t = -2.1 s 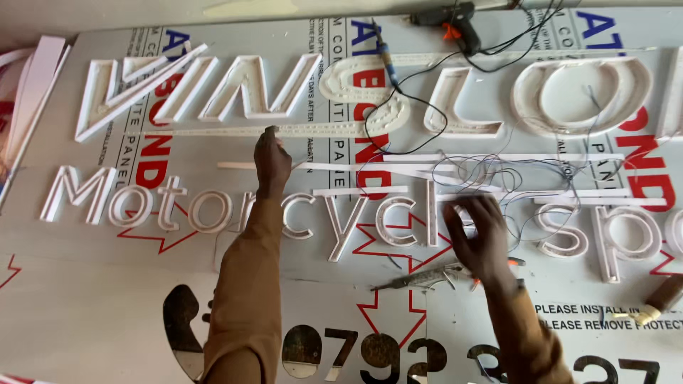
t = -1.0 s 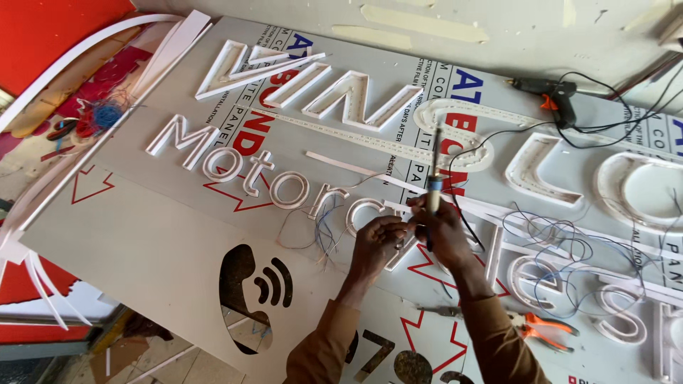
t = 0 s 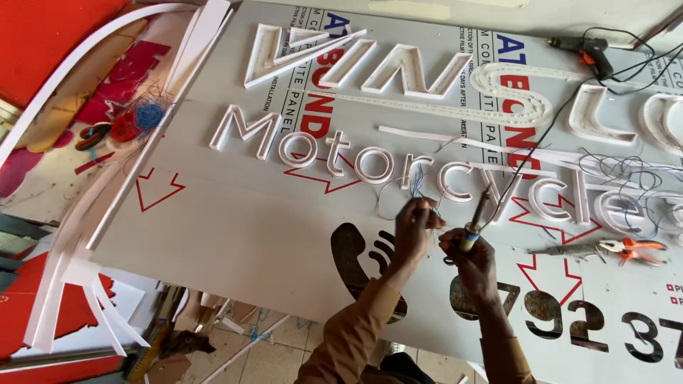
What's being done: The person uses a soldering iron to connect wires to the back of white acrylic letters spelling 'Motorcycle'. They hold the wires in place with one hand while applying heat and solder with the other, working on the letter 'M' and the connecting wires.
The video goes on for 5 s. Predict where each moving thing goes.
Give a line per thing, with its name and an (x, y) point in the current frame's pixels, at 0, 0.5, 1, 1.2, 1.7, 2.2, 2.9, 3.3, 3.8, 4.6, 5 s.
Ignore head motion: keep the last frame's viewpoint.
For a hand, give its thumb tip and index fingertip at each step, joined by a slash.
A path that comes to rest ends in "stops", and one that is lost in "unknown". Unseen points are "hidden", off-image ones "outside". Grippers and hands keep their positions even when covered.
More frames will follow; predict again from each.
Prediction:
blue-handled soldering iron: (472, 229) (496, 213) (487, 189) (477, 185) (517, 145) (477, 121) (554, 142) (545, 147) (397, 117) (290, 146) (324, 153)
bunch of short blue and red wires: (417, 183) (417, 183) (417, 183) (417, 183) (417, 183) (415, 193) (402, 193) (405, 193) (274, 124) (203, 141) (217, 145)
thin solder wire with coiled end: (381, 205) (400, 218) (351, 220) (352, 220) (376, 210) (364, 216) hidden hidden (289, 192) (124, 139) (136, 141)
left hand: (424, 202)/(437, 204) (375, 168)/(383, 165) (400, 186)/(396, 169) (401, 185)/(397, 184) (412, 166)/(401, 169) (429, 197)/(407, 181) (402, 200)/(394, 197) (393, 197)/(394, 193) (269, 135)/(267, 127) (231, 173)/(231, 148) (241, 163)/(242, 164)
right hand: (441, 244)/(446, 238) (458, 231)/(458, 228) (440, 207)/(453, 206) (430, 208)/(443, 208) (467, 165)/(480, 165) (459, 145)/(464, 139) (498, 154)/(512, 157) (490, 160)/(503, 163) (369, 149)/(380, 146) (310, 169)/(314, 165) (339, 175)/(344, 167)

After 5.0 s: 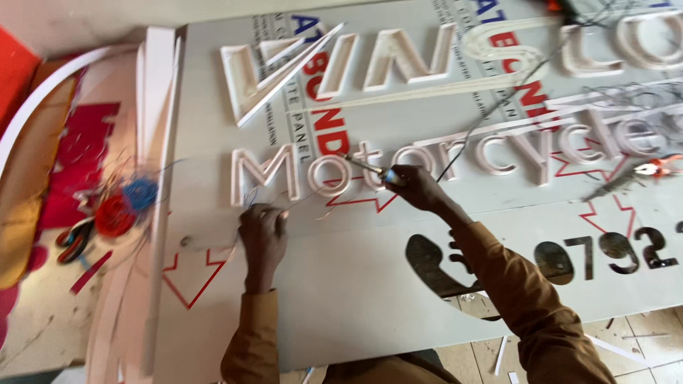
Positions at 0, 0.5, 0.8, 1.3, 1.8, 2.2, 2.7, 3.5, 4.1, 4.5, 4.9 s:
blue-handled soldering iron: (388, 175) (462, 156) (447, 168) (427, 175) (428, 159) (417, 166) (426, 174) (414, 151) (341, 143) (339, 149) (340, 136)
bunch of short blue and red wires: (251, 203) (251, 220) stops
thin solder wire with coiled end: (187, 241) (264, 236) (314, 234) (405, 228) (405, 228) (405, 228) (405, 228) (405, 228) (180, 258) (186, 260) (197, 247)
left hand: (283, 213)/(283, 213) (306, 185)/(321, 168) (365, 197)/(366, 194) (439, 195)/(432, 188) (434, 173)/(431, 169) (423, 169)/(426, 175) (434, 207)/(418, 197) (304, 206)/(308, 197) (257, 194)/(268, 203) (264, 198)/(265, 190) (261, 198)/(265, 186)
right hand: (386, 187)/(388, 178) (450, 170)/(451, 171) (457, 183)/(450, 165) (446, 174)/(446, 180) (451, 164)/(445, 156) (439, 212)/(434, 200) (448, 179)/(434, 165) (431, 142)/(424, 141) (347, 129)/(347, 133) (343, 137)/(344, 137) (341, 115)/(342, 121)

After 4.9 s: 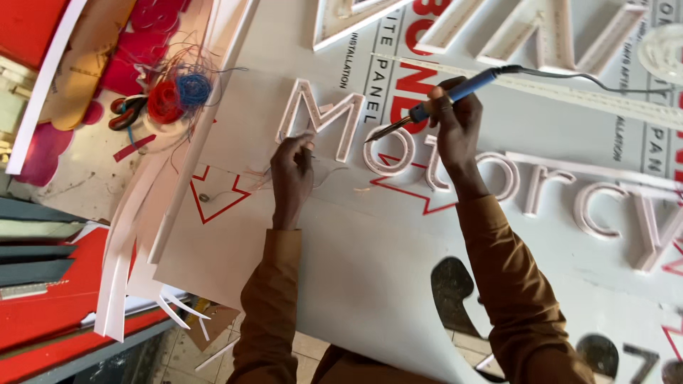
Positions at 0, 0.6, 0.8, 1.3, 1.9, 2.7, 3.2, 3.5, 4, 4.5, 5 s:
blue-handled soldering iron: (420, 112) (393, 81) (386, 73) (385, 92) (400, 70) (405, 55) (436, 50) (439, 72) (407, 98) (398, 115) (415, 110)
thin solder wire with coiled end: (205, 197) (213, 162) (217, 162) (222, 167) (228, 173) (236, 190) (239, 202) stops
large grey sign panel with white letters: (448, 181) (448, 181) (448, 181) (448, 181) (448, 181) (448, 181) (448, 181) (448, 181) (418, 169) (432, 167) (455, 174)
left hand: (305, 147)/(314, 136) (326, 139)/(317, 146) (327, 152)/(325, 150) (329, 151)/(327, 148) (337, 133)/(335, 132) (340, 129)/(338, 127) (354, 146)/(342, 114) (279, 142)/(281, 145) (237, 131)/(210, 122) (242, 130)/(211, 129) (245, 134)/(209, 134)
right hand: (435, 87)/(432, 94) (402, 51)/(403, 73) (394, 44)/(395, 56) (392, 68)/(397, 81) (411, 36)/(411, 60) (430, 20)/(426, 37) (488, 35)/(472, 39) (478, 64)/(471, 73) (436, 102)/(437, 106) (426, 120)/(428, 120) (440, 116)/(444, 120)

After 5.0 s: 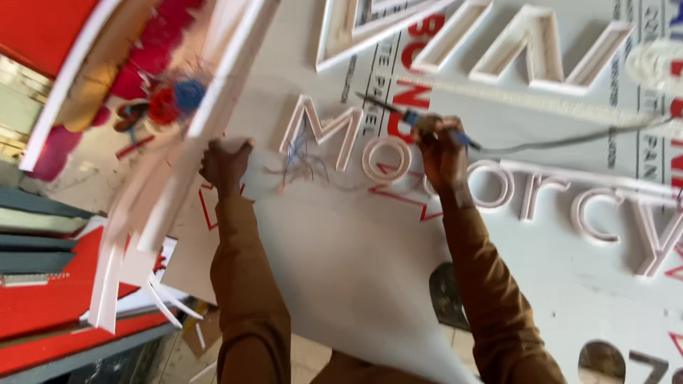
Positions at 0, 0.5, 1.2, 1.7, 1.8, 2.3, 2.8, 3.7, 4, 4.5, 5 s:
blue-handled soldering iron: (413, 117) (396, 100) (400, 85) (379, 63) (378, 66) (366, 64) (363, 72) (364, 73) (374, 72) (362, 80) (358, 89)
thin solder wire with coiled end: (245, 204) (245, 204) (245, 204) (234, 209) (234, 208) (240, 213) (240, 217) (238, 217) (237, 215) (231, 220) (232, 221)
large grey sign panel with white letters: (454, 181) (438, 174) (387, 164) stops
left hand: (253, 141)/(218, 141) (249, 141)/(217, 137) (348, 147)/(350, 149) (337, 132)/(337, 132) (337, 133)/(338, 132) (344, 135)/(342, 136) (342, 140)/(341, 139) (340, 140)/(341, 135) (332, 136)/(336, 132) (331, 151)/(333, 147) (334, 154)/(336, 148)
right hand: (437, 123)/(441, 127) (422, 102)/(425, 104) (434, 67)/(420, 73) (396, 25)/(392, 38) (392, 27)/(387, 38) (371, 26)/(371, 37) (365, 35)/(370, 55) (366, 38)/(370, 57) (388, 35)/(389, 66) (362, 46)/(366, 65) (359, 58)/(367, 73)

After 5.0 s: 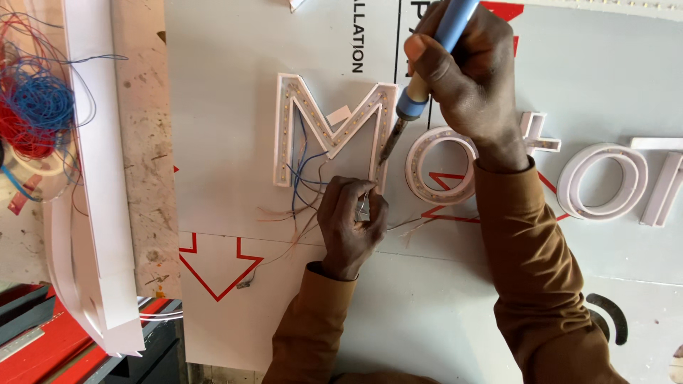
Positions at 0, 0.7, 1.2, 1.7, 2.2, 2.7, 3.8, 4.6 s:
blue-handled soldering iron: (412, 105) (423, 94) (409, 103) stops
right hand: (409, 35)/(426, 61) (437, 20)/(437, 50) (405, 35)/(420, 63) (407, 32)/(417, 64) (406, 32)/(414, 62) (406, 32)/(414, 55) (404, 31)/(424, 51) (411, 28)/(431, 55)

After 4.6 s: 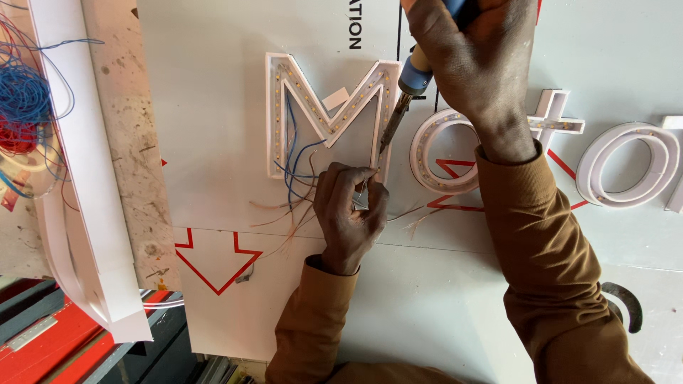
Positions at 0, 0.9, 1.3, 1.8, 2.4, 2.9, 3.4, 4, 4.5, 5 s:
blue-handled soldering iron: (415, 78) (414, 79) (412, 79) (413, 77) (415, 77) (413, 79) (414, 78) (413, 80) (426, 74) (489, 52)
thin solder wire with coiled end: (244, 277) (245, 277) (244, 277) (245, 276) (246, 275) (246, 275) (246, 274) (248, 275) (249, 275) (249, 290)
right hand: outside/(438, 24) (414, 1)/(433, 22) outside/(437, 33) outside/(429, 54) (418, 1)/(432, 50) (413, 2)/(432, 50) (413, 1)/(429, 56) (415, 12)/(434, 58) (444, 9)/(437, 59) outside

